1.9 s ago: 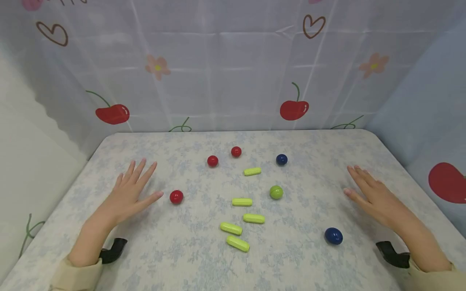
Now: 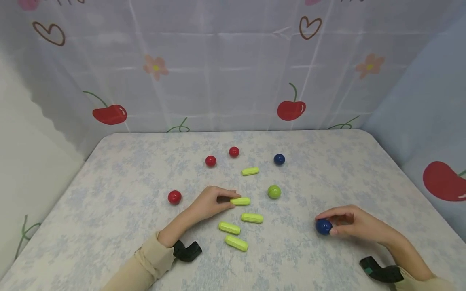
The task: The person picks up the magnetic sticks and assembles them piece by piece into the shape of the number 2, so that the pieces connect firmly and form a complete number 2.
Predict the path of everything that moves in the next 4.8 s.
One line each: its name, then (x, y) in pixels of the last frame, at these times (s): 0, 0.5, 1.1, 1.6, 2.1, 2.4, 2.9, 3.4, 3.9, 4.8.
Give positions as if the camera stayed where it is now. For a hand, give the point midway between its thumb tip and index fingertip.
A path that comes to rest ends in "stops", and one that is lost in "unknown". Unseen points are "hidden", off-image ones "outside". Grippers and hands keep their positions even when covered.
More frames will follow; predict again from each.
lime green magnetic stick: (240, 201) (241, 200) (238, 192) (237, 193) stops
blue magnetic ball: (324, 226) (293, 202) (255, 194) stops
red magnetic ball: (175, 197) (175, 197) (175, 197) (175, 197) (175, 197) (175, 197) (175, 197) (181, 194) (208, 191) (217, 194)
left hand: (240, 201) (238, 200) (235, 191) (234, 193) (225, 188) (197, 181) (184, 195) (188, 194) (211, 190) (219, 193)
right hand: (326, 223) (295, 201) (258, 192) (254, 193) stops

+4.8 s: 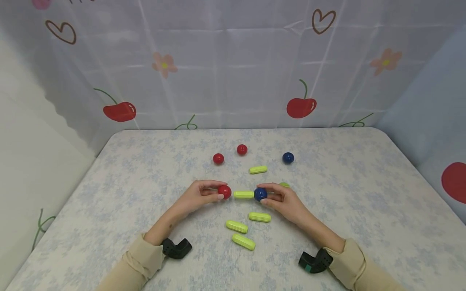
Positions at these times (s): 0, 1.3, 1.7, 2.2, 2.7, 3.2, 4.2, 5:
left hand: (227, 191) (241, 199) (240, 198) stops
right hand: (261, 194) (259, 197) (260, 196) (262, 217) (266, 218) (266, 216) (262, 213) (259, 211)

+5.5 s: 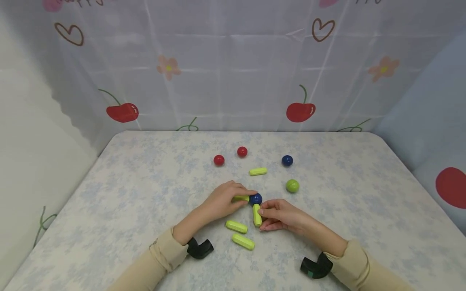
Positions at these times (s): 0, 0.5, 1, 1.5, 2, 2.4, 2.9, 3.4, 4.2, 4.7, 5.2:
lime green magnetic stick: (241, 198) (241, 196) (241, 197) (240, 197) (241, 197) (240, 197) (241, 197) (244, 195) (240, 192) (240, 189) (241, 188)
blue magnetic ball: (256, 200) (256, 198) (255, 198) (255, 198) (255, 198) (255, 198) (255, 198) (255, 196) (255, 192) stops
lime green magnetic stick: (257, 215) (257, 214) (257, 214) (257, 214) (257, 214) (257, 214) (257, 214) (258, 211) (258, 206) (257, 203) (257, 201)
green magnetic ball: (292, 186) (292, 186) (290, 185) (278, 205) (264, 234) (262, 231) (261, 229) (261, 228) (260, 222) (260, 217) (260, 217)
right hand: (259, 212) (272, 201) (293, 183) (278, 204) (265, 230) (264, 231) (262, 228) (261, 226) (260, 221) (260, 218) (261, 217)

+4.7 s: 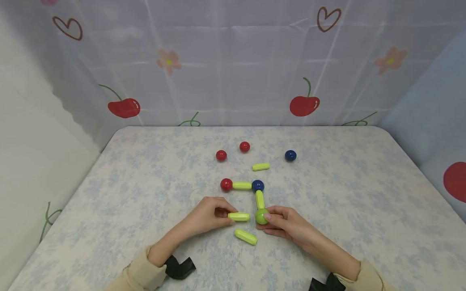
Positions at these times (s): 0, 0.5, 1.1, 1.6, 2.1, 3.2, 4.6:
red magnetic ball: (221, 155) (221, 155) (221, 155) (221, 155) (221, 155) (216, 190) (229, 214)
left hand: (238, 219) (244, 218) (243, 218) (243, 216) (218, 163) (219, 192) (234, 215)
right hand: (263, 215) (263, 214) (258, 218) (253, 220) (253, 219) (253, 219) (240, 238)

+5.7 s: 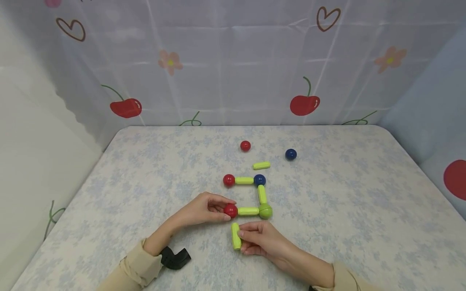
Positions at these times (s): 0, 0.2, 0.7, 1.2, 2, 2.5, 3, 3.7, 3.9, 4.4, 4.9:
lime green magnetic stick: (236, 237) (234, 234) (230, 231) (230, 230) (230, 230) (230, 230) (234, 224) stops
blue magnetic ball: (291, 154) (291, 154) (291, 154) (291, 154) (290, 155) (291, 158) (282, 185) (241, 242) (237, 241) stops
left hand: (234, 212) (234, 211) (235, 212) (236, 211) (236, 211) (237, 210) (240, 205) (242, 203) (242, 203) (236, 199) (237, 233)
right hand: (238, 232) (236, 229) (234, 226) (242, 231) (296, 146) (293, 154) (284, 182) (244, 237) (242, 236) stops

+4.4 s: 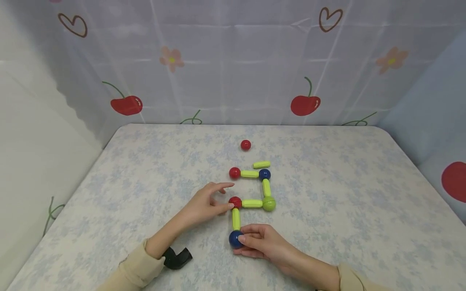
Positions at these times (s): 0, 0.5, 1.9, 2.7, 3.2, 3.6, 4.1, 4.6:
lime green magnetic stick: (261, 164) (261, 164) (262, 165) (272, 164) (260, 220) (259, 232) (253, 233) (254, 233)
left hand: (236, 197) (238, 231) (238, 234) (238, 233) (239, 230) (240, 230) (242, 235) (243, 235)
right hand: (240, 235) (239, 236) (269, 163) (280, 169) (269, 220) (266, 232) (263, 234) (273, 185)

